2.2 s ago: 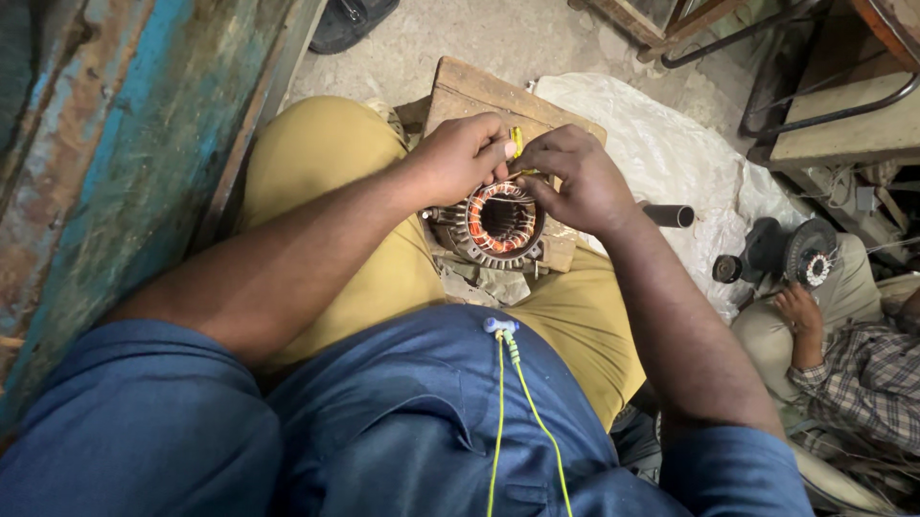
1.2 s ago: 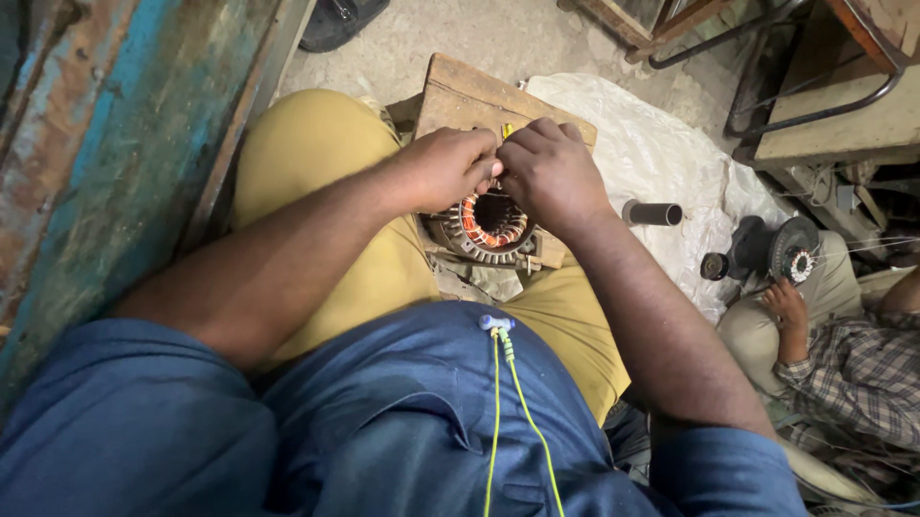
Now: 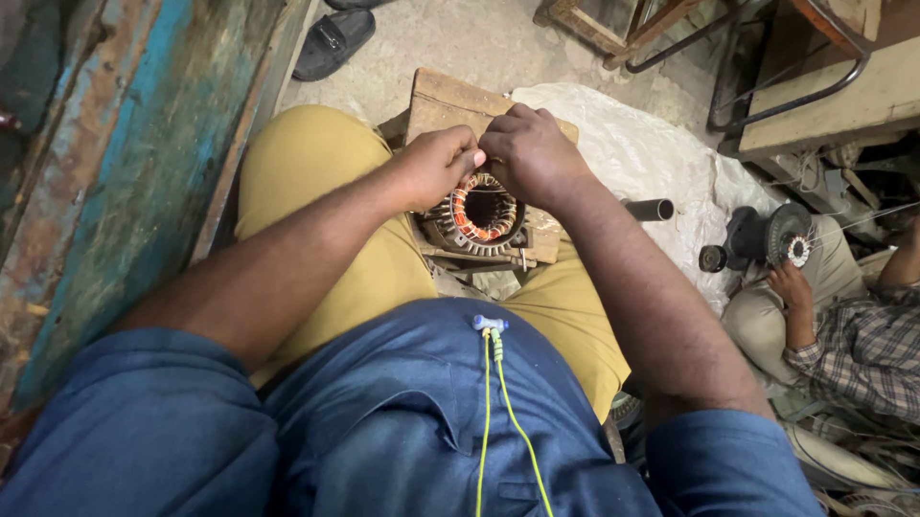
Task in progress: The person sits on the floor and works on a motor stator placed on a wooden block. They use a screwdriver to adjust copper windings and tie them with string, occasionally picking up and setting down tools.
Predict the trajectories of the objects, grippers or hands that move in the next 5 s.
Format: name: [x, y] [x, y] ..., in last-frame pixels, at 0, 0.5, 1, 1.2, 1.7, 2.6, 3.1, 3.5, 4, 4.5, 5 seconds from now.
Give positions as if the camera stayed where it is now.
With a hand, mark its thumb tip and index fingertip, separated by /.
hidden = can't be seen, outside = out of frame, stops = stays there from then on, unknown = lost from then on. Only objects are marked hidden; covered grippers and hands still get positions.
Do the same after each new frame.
white binding string with wire needle: hidden hidden hidden hidden [483, 169] [484, 180] hidden hidden hidden hidden [457, 138]
left hand: [482, 158]/[467, 164] [485, 162]/[468, 168] [485, 162]/[470, 162] [486, 161]/[472, 160] [480, 152]/[469, 159] [485, 159]/[474, 159] [492, 156]/[476, 156] [490, 162]/[477, 160] [484, 159]/[468, 155] [480, 150]/[466, 148] [448, 120]/[441, 131]

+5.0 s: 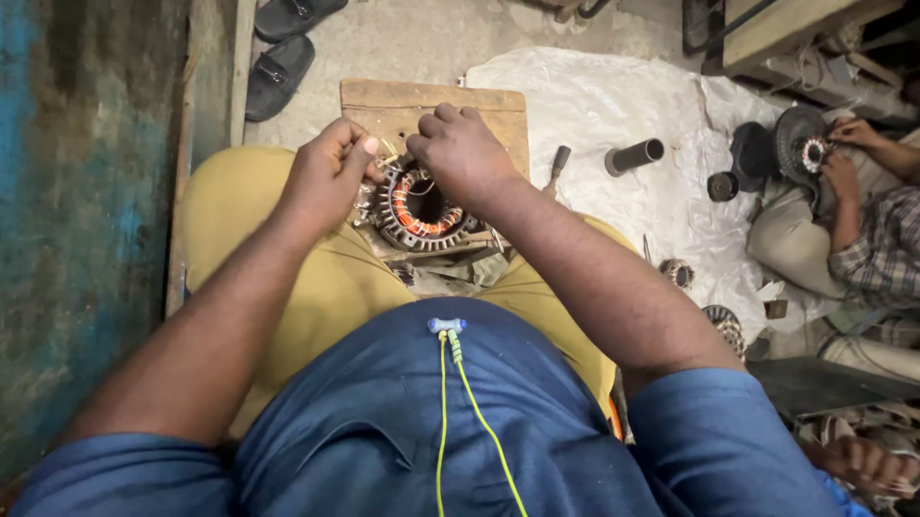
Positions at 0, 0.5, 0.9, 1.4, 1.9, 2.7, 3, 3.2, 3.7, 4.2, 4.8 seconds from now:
small yellow screwdriver: hidden hidden [510, 145] [452, 169] [462, 218] [449, 207] [440, 217] [446, 190] [450, 196] [443, 204] [443, 196]
white binding string with wire needle: [391, 154] [368, 141] [360, 140] [356, 139] [367, 155] [394, 177] [417, 178] [415, 182] [419, 179] [375, 151] [372, 150]
left hand: [374, 139]/[371, 152] [319, 89]/[322, 100] [303, 70]/[306, 85] [294, 69]/[299, 83] [328, 94]/[316, 100] [393, 189]/[395, 168] [409, 187]/[415, 171] [412, 190]/[415, 171] [416, 176]/[409, 166] [357, 118]/[342, 120] [344, 107]/[330, 114]
right hand: [433, 162]/[423, 154] [455, 149]/[462, 136] [517, 151]/[517, 142] [452, 158]/[452, 151] [444, 214]/[448, 211] [448, 200]/[455, 183] [449, 210]/[450, 198] [436, 190]/[448, 187] [435, 198]/[435, 196] [425, 204]/[427, 202] [422, 201]/[423, 200]

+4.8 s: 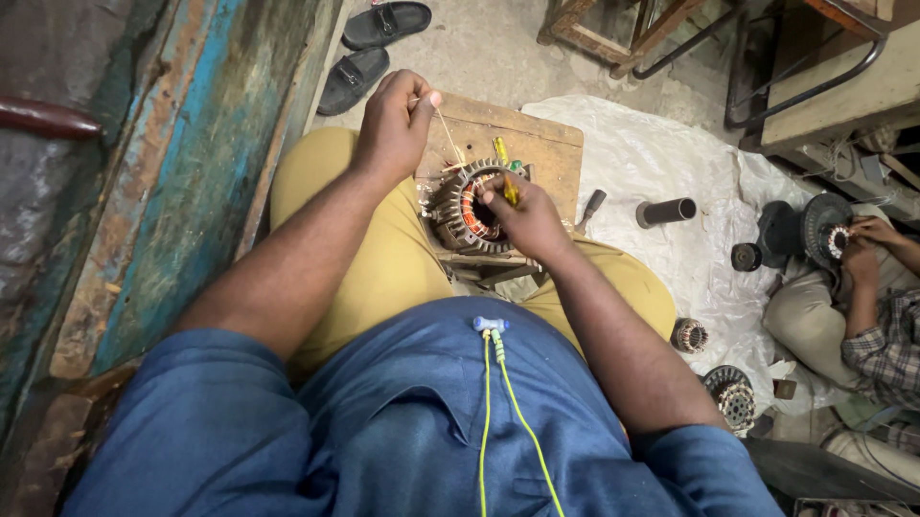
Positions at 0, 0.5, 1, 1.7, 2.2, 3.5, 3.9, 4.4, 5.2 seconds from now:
motor stator with copper windings: [479, 208] [479, 208] [479, 208] [479, 208] [479, 208] [479, 208] [486, 189] [483, 185] [492, 177]
small yellow screwdriver: [509, 188] [485, 172] [488, 199] [534, 181] [558, 196] [548, 195] stops
white binding string with wire needle: [450, 138] [450, 136] [449, 135] [470, 130] [430, 141] [498, 227] [493, 166] [482, 173] [507, 161]
left hand: [435, 95]/[420, 99] [436, 95]/[422, 97] [444, 85]/[429, 83] [481, 81]/[458, 69] [385, 133]/[361, 115] [506, 283]/[513, 279] [466, 173]/[473, 149] [468, 156]/[474, 154] [477, 157]/[482, 145]
right hand: [483, 193]/[482, 194] [483, 187]/[488, 180] [480, 209]/[485, 202] [507, 186]/[502, 184] [554, 210]/[565, 195] [485, 189]/[462, 182] [497, 183]/[477, 171] [497, 182]/[484, 183] [538, 188]/[518, 184]

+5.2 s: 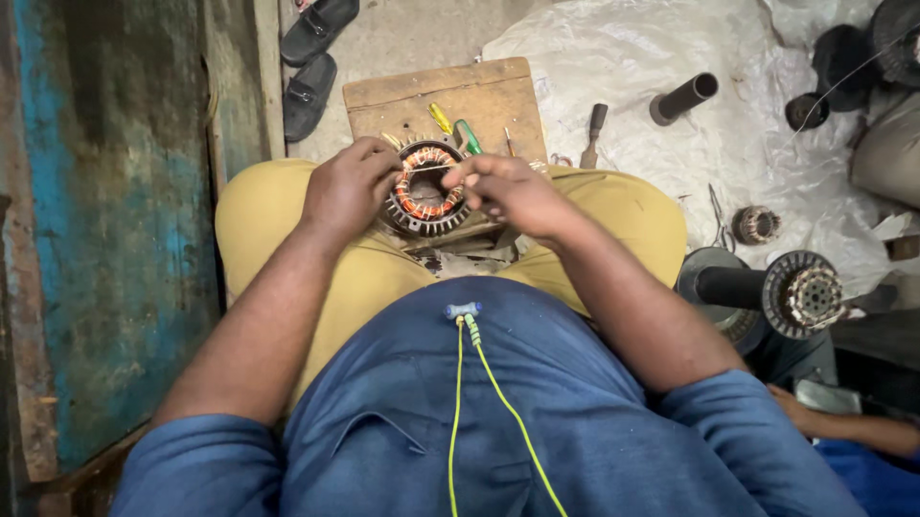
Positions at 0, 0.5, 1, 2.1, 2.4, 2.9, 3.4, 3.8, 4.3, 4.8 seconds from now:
white binding string with wire needle: [427, 168] [497, 166] [589, 193] [656, 227] [652, 279] [603, 207] [571, 179] [571, 186] [536, 206] [554, 201]
left hand: [398, 176]/[397, 163] [399, 170]/[395, 160] [403, 182]/[391, 151] [405, 185]/[391, 152] [444, 220]/[456, 191] [365, 166]/[367, 162] [296, 168]/[292, 162] [290, 181]/[287, 180] [276, 185]/[273, 181] [436, 232]/[430, 227]
right hand: [469, 182]/[449, 185] [588, 186]/[564, 184] [753, 229]/[724, 233] [869, 289]/[848, 275] [865, 266]/[847, 250] [854, 202]/[838, 180] [856, 152]/[850, 138] [842, 167]/[834, 151] [783, 188]/[771, 178] [626, 212]/[620, 177]

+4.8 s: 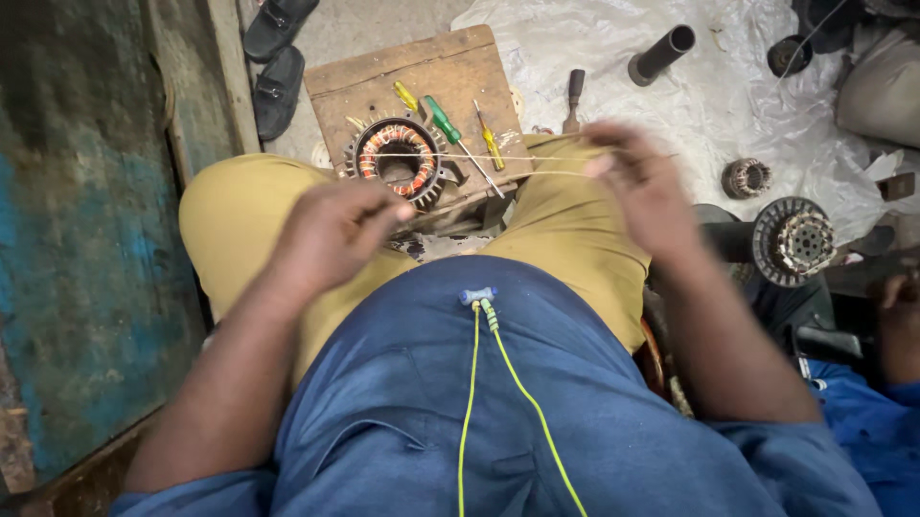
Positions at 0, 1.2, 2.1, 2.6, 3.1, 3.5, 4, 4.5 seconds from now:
motor stator with copper windings: [398, 164] [398, 164] [398, 164] [414, 195] [414, 210] [416, 214] stops
white binding string with wire needle: [525, 169] [565, 181] [547, 169] [566, 176] [552, 178] stops
left hand: [405, 213]/[399, 208] [392, 308]/[394, 310] [404, 201]/[407, 185] [377, 198]/[373, 171] [385, 224]/[370, 165] [385, 238]/[372, 168] stops
right hand: [601, 175]/[593, 138] [574, 258]/[568, 262] [445, 172]/[445, 170] [447, 196]/[451, 188] [460, 219]/[464, 205] [460, 223]/[462, 206] [458, 217]/[463, 207] [456, 211]/[467, 205]

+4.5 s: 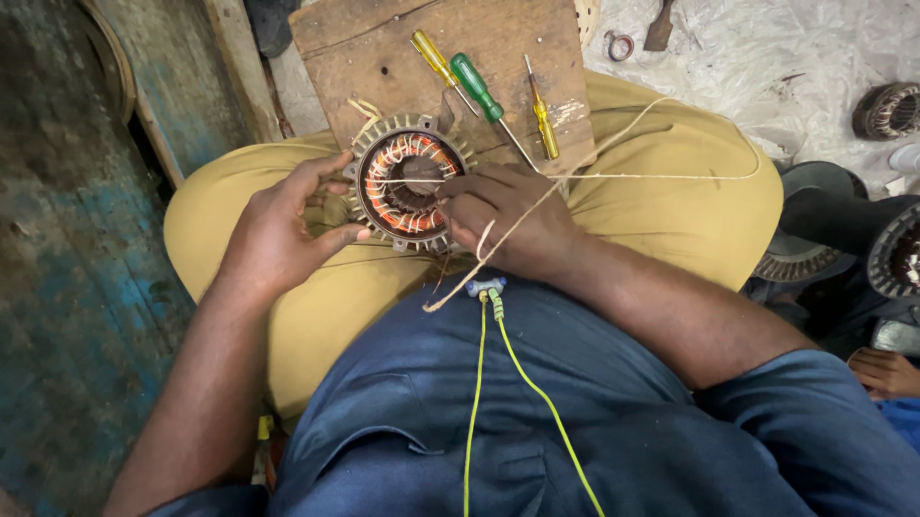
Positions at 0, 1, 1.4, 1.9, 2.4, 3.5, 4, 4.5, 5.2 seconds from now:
right hand: [443, 217]/[457, 212] [438, 224]/[443, 214] [435, 223]/[432, 207] [436, 208]/[436, 197] [433, 209]/[438, 201] [445, 215]/[454, 204] [446, 219]/[457, 208] [446, 220]/[449, 207] [431, 199]/[430, 193]

